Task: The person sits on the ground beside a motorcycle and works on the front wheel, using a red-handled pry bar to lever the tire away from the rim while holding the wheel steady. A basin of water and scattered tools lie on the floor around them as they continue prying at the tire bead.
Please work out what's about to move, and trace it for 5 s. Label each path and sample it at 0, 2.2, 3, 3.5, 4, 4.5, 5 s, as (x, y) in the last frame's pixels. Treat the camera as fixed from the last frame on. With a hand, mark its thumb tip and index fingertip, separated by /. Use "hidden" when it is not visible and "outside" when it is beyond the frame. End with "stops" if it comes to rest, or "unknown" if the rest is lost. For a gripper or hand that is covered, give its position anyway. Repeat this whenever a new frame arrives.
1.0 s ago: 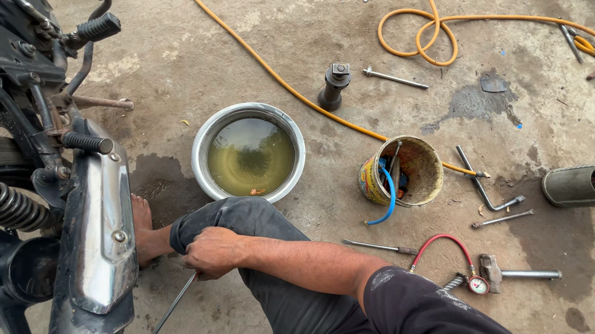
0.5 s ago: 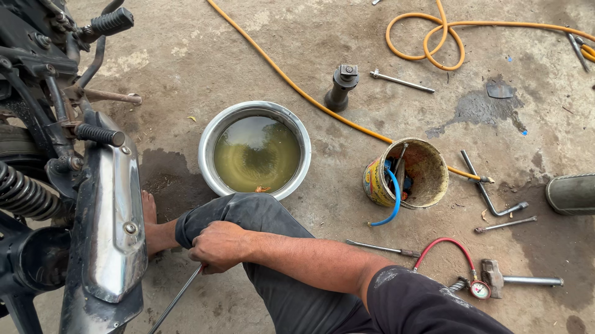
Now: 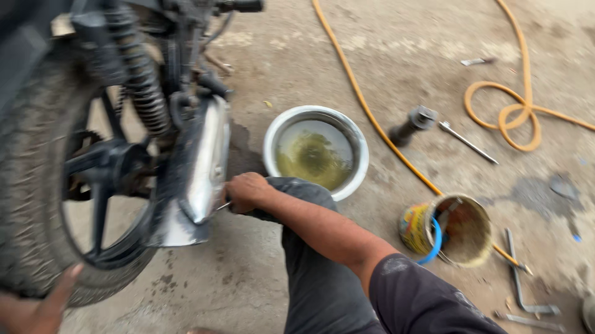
red-handled pry bar: (223, 206) (171, 306) (137, 332) outside outside outside outside
left hand: (81, 262)/outside (34, 265)/(36, 260) (80, 282)/(42, 277) (63, 284)/(45, 274) (48, 316)/(18, 306) (58, 276)/(23, 276) (59, 269)/(27, 268)
right hand: (236, 206)/(235, 203) (164, 325)/(176, 333) outside outside outside (116, 281)/(88, 232) (450, 205)/(370, 171)

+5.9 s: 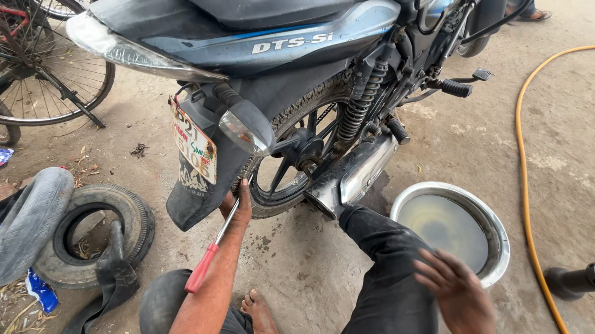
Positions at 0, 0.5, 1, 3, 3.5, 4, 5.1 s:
red-handled pry bar: (223, 230) (220, 232) (223, 231) hidden hidden (186, 241) (218, 236)
dark-handled metal tire lever: hidden hidden hidden outside outside (446, 294) (309, 200)
right hand: (472, 273)/(438, 253) (430, 307)/(430, 311) (573, 282)/(593, 262) outside outside (442, 311)/(437, 320) (329, 204)/(336, 201)

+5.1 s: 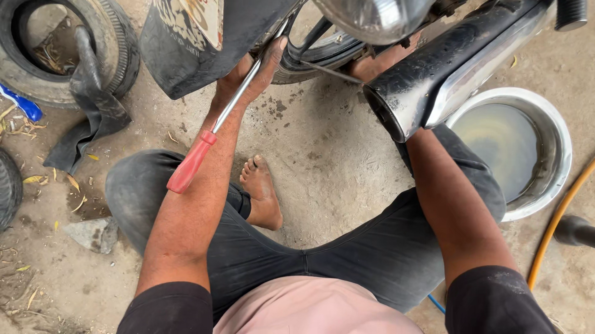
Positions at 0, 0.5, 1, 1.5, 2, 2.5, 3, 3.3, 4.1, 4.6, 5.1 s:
red-handled pry bar: (223, 118) (239, 117) (226, 114) (228, 114) (225, 120) (222, 105) (221, 109) (229, 109) (235, 109) (229, 105) (230, 109)
dark-handled metal tire lever: (349, 78) (339, 59) (329, 81) (270, 124) (290, 131) (320, 90) (333, 74) (328, 58) (314, 90) (269, 95) (292, 116)
left hand: (283, 48)/(271, 36) (289, 44)/(279, 38) (287, 40)/(281, 24) (276, 31)/(300, 41) (255, 42)/(275, 16) (301, 29)/(294, 22) (298, 42)/(284, 19) (306, 40)/(285, 15) (307, 44)/(298, 22) (299, 41)/(295, 35) (293, 38)/outside
right hand: (373, 93)/(383, 90) (354, 57)/(368, 55) (343, 90)/(362, 84) (257, 136)/(259, 133) (303, 142)/(306, 142) (328, 98)/(333, 103) (337, 80)/(351, 87) (333, 62)/(344, 65) (318, 89)/(331, 109) (252, 98)/(250, 106) (284, 117)/(284, 123)

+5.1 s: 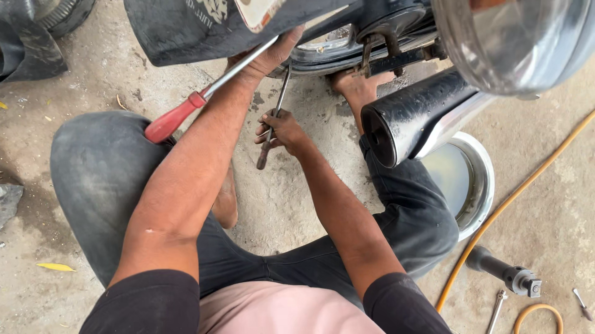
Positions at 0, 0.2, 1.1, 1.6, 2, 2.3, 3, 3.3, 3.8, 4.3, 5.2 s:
red-handled pry bar: (210, 91) (216, 80) (226, 85) (241, 86) (239, 87) (243, 91) (232, 74) (226, 64) (287, 114) (267, 203) (293, 156)
dark-handled metal tire lever: (275, 114) (263, 107) (346, 67) (336, 59) (322, 80) (301, 91) (278, 153) (257, 159) stops
left hand: (301, 34)/outside (327, 21)/outside (339, 34)/(333, 10) (345, 29)/(337, 3) (345, 38)/(341, 14) (348, 36)/(342, 10) unknown
right hand: (262, 112)/(260, 119) (244, 109)/(243, 118) (345, 73)/(359, 59) (335, 64)/(352, 54) (320, 72)/(327, 88) (296, 68)/(285, 79) (269, 134)/(272, 148) (264, 112)/(273, 110) (264, 120)/(266, 148) (245, 245)/(248, 249) (291, 195)/(294, 160)

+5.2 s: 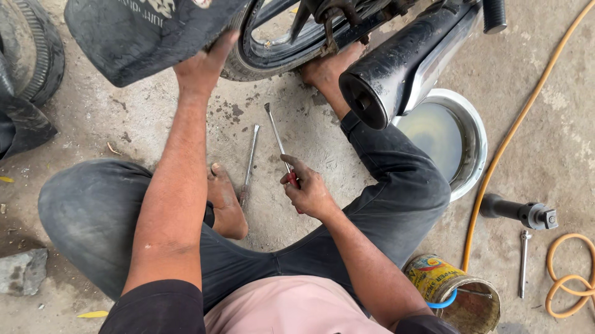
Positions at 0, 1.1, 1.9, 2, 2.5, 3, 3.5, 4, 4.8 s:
red-handled pry bar: (283, 151) (358, 130) (280, 62) (283, 60) (290, 99) (233, 137) (216, 131) (276, 109) (295, 85)
left hand: (239, 35)/(225, 16) (231, 5)/(215, 7) (218, 20)/outside (214, 20)/outside (223, 10)/outside (222, 11)/outside (203, 6)/outside (217, 17)/(190, 12) (230, 19)/(206, 4)
right hand: (290, 187)/(285, 155) (386, 104)/(395, 104) (322, 48)/(325, 59) (323, 48)/(326, 59) (329, 107)/(330, 124) (217, 150)/(215, 161) (186, 157)/(192, 174) (282, 131)/(280, 126) (356, 107)/(357, 101)

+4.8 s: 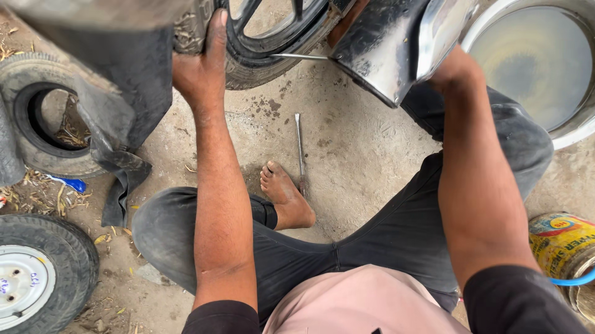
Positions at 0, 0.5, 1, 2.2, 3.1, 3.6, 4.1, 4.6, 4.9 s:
red-handled pry bar: (321, 58) hidden hidden (273, 122) (299, 67) (322, 50) (330, 36) (332, 19) (325, 44)
left hand: (221, 23)/(197, 18) (205, 28)/(122, 18) (212, 27)/(143, 15) (209, 38)/(196, 28) (217, 15)/(210, 11) (216, 13)/(218, 17) (218, 23)/(215, 28) (226, 34)/(219, 37) (228, 6)/(214, 9)

